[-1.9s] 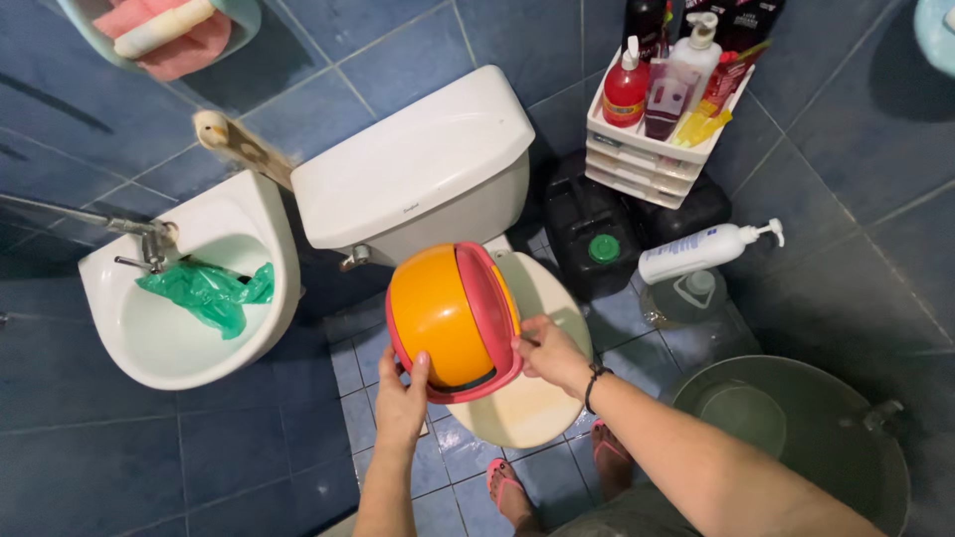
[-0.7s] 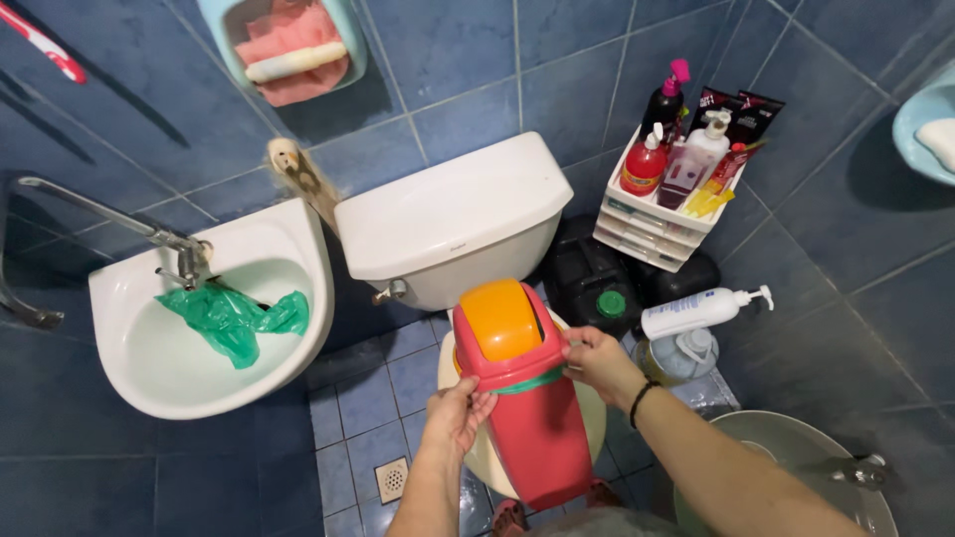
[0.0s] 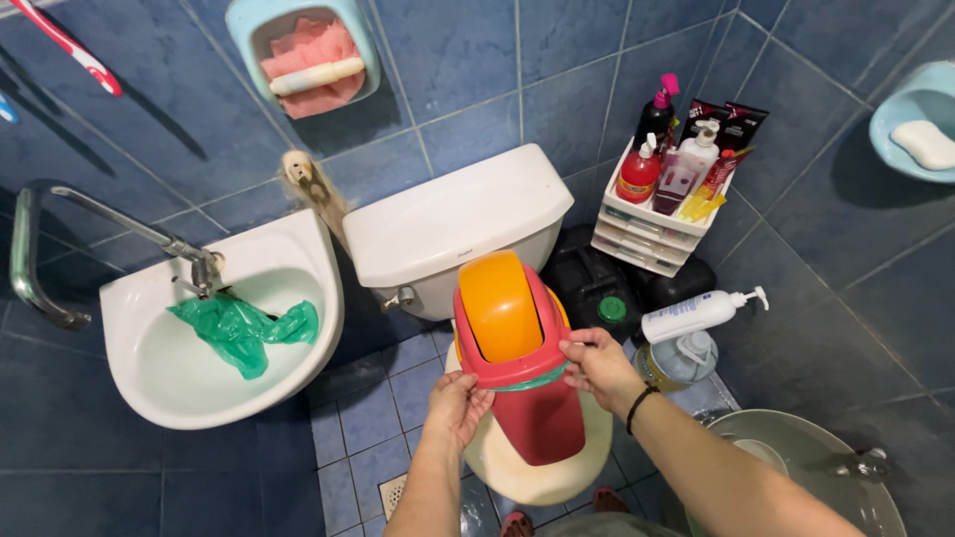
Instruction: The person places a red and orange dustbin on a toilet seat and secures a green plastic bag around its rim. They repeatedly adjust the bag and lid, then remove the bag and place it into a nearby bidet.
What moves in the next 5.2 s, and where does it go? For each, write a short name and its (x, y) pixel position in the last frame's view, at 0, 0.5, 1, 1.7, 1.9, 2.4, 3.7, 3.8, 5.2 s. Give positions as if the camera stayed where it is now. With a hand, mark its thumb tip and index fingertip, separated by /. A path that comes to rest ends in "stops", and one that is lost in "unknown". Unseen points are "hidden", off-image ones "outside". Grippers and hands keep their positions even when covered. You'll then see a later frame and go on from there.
red dustbin with orange swing lid: (518, 358) (506, 357) (515, 368) (519, 345) (518, 343) (523, 339) (503, 330) (504, 332) (522, 350)
left hand: (471, 375)/(468, 370) (492, 374)/(491, 384) (479, 390)/(481, 390) (448, 369)/(453, 365) (434, 365)/(443, 360) (439, 361)/(455, 370) (437, 351)/(445, 333) (436, 353)/(445, 335) (477, 378)/(464, 360)
right hand: (563, 344)/(571, 339) (547, 369)/(541, 368) (527, 379)/(541, 373) (593, 284)/(593, 295) (598, 288)/(592, 296) (587, 312)/(586, 316) (596, 323)/(595, 312) (611, 295)/(601, 292) (582, 343)/(577, 341)

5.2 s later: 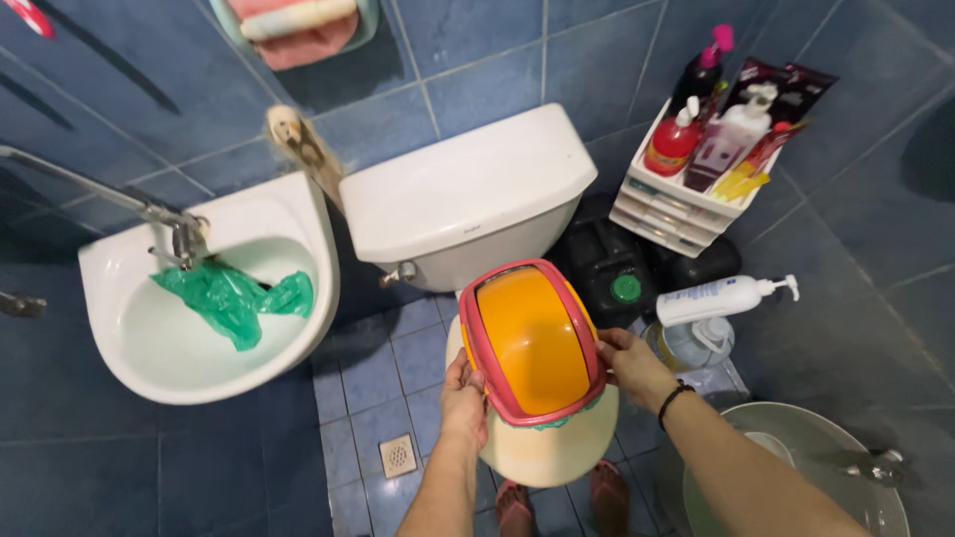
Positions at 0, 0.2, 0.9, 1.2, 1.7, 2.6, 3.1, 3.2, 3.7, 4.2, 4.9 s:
red dustbin with orange swing lid: (530, 343) (529, 343) (528, 340) (529, 343) (521, 354) (532, 335) (536, 330) (531, 328) (536, 322) (536, 324) (530, 330)
left hand: (479, 372)/(466, 349) (480, 370)/(468, 348) (499, 391)/(474, 359) (507, 397)/(474, 359) (527, 427)/(494, 346) (533, 415)/(519, 411) (535, 407)/(524, 405) (535, 408)/(525, 406) (537, 399)/(521, 398) (543, 403)/(516, 404) (476, 381)/(471, 377)
right hand: (596, 341)/(590, 336) (597, 345)/(591, 340) (576, 383)/(556, 354) (579, 384)/(557, 355) (554, 385)/(550, 336) (601, 401)/(602, 384) (594, 386)/(585, 380) (590, 382)/(583, 379) (591, 375)/(595, 377) (593, 374)/(595, 377) (612, 360)/(609, 356)

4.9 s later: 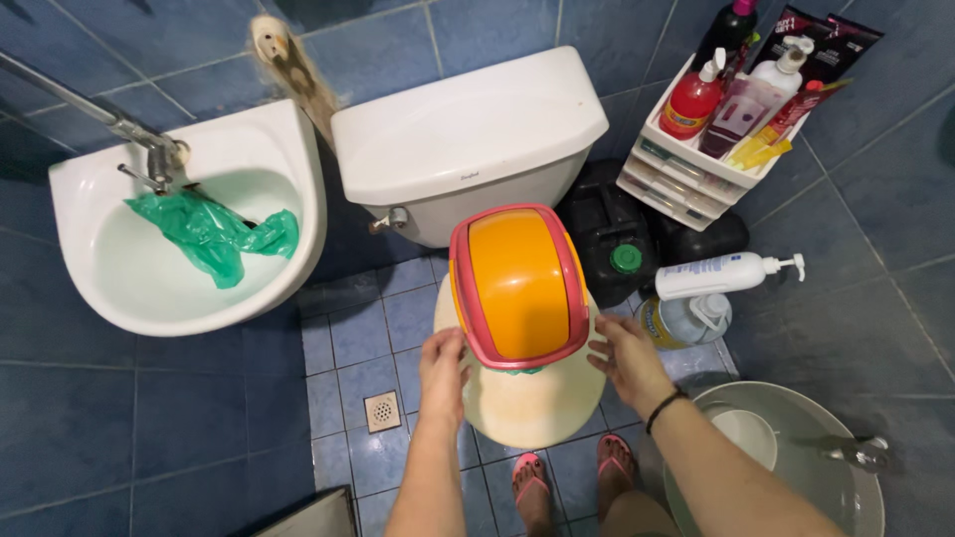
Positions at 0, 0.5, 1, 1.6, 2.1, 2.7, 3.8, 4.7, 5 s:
red dustbin with orange swing lid: (519, 288) (527, 298) (523, 294) (525, 297) (530, 299) (529, 297) (523, 298) (520, 313) (520, 313)
left hand: (459, 336)/(455, 332) (474, 335)/(476, 330) (457, 298)/(454, 299) (460, 299)/(467, 297) (458, 245)/(463, 260) (455, 247)/(458, 261) (469, 334)/(469, 336) (452, 395)/(442, 374) (420, 423)/(409, 406)
right hand: (601, 323)/(598, 319) (600, 323)/(591, 325) (588, 277)/(582, 280) (588, 284)/(572, 290) (574, 233)/(565, 238) (573, 233)/(564, 237) (589, 306)/(581, 303) (567, 389)/(556, 363) (551, 399)/(541, 361)

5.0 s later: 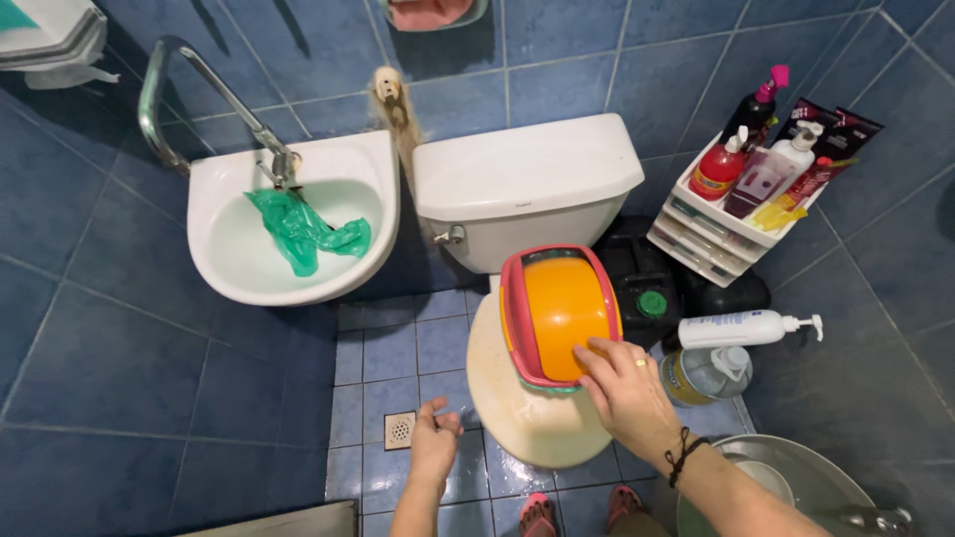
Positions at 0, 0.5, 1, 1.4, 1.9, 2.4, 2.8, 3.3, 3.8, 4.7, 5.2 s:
red dustbin with orange swing lid: (560, 318) (560, 318) (558, 317) (565, 315) (565, 315) (563, 316) (562, 319) (561, 322) (556, 352) (578, 298) (587, 325)
left hand: (456, 417)/(447, 402) (490, 384)/(483, 361) (529, 371)/(510, 327) (543, 399)/(540, 392) (555, 382)/(544, 385) (513, 354)/(498, 349) (522, 361)/(513, 352) (525, 366)/(523, 362) (506, 317)/(512, 320) (466, 306)/(498, 300) (481, 312)/(509, 305)
right hand: (585, 383)/(580, 348) (600, 390)/(594, 365) (614, 380)/(617, 339) (614, 391)/(614, 385) (627, 394)/(625, 387) (623, 360)/(624, 346) (622, 364)/(624, 346) (621, 363)/(619, 356) (632, 323)/(624, 328) (695, 309)/(670, 315) (676, 328)/(691, 278)

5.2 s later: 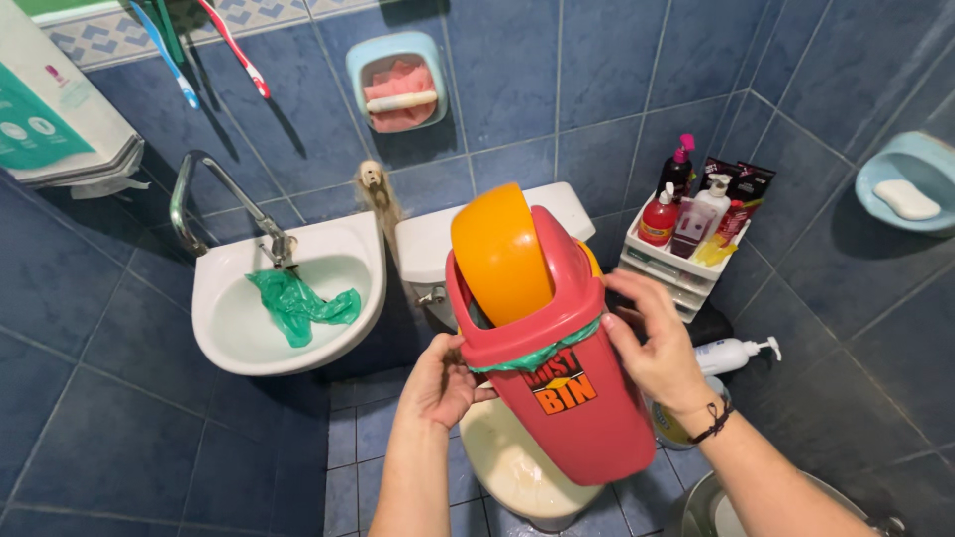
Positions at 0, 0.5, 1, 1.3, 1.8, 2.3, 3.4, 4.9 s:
red dustbin with orange swing lid: (549, 343) (554, 345) (561, 345) (563, 349) (574, 352) (562, 366) (557, 372) (552, 362)
left hand: (460, 337)/(483, 333) (468, 327)/(493, 329) (484, 311)/(493, 332) (530, 297)/(480, 249) (542, 269)/(528, 242) (515, 237)/(519, 251) (519, 251)/(529, 253) (527, 267)/(509, 265)
right hand: (610, 325)/(613, 285) (576, 340)/(547, 302) (569, 324)/(555, 297) (579, 280)/(579, 259) (584, 266)/(579, 249) (558, 276)/(552, 257) (551, 279)/(545, 255) (573, 265)/(564, 247)

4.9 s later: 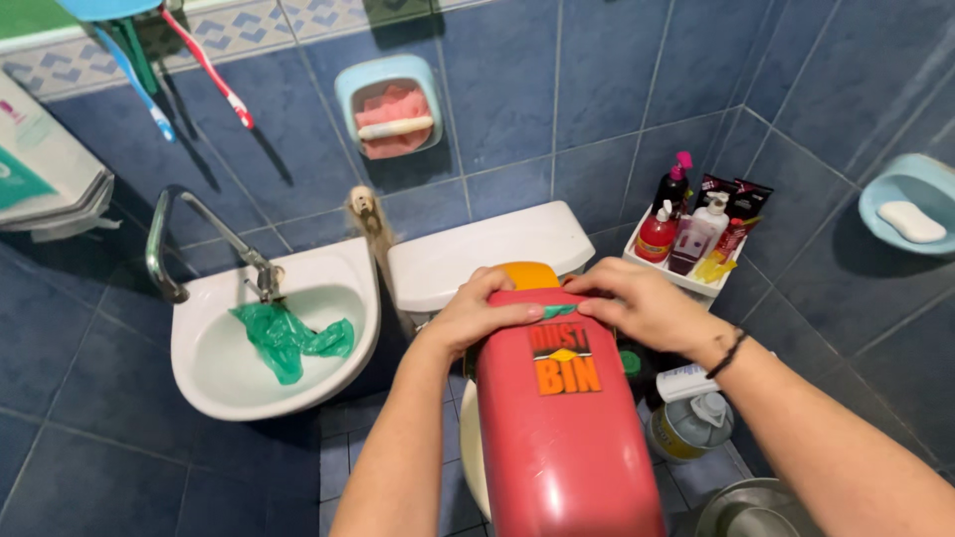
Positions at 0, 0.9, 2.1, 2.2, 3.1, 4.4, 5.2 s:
red dustbin with orange swing lid: (564, 406) (583, 391) (549, 402) (541, 403) (538, 403) (590, 400) (570, 393)
left hand: (536, 310)/(515, 304) (553, 297)/(538, 257) (443, 311)/(455, 310) (434, 316)/(447, 316) (405, 339)/(429, 334) (531, 326)/(523, 299) (533, 319)/(505, 303)
right hand: (585, 307)/(573, 286) (582, 288)/(584, 272) (608, 313)/(597, 297) (617, 307)/(597, 287) (597, 323)/(581, 301) (613, 315)/(584, 290) (617, 315)/(594, 282)

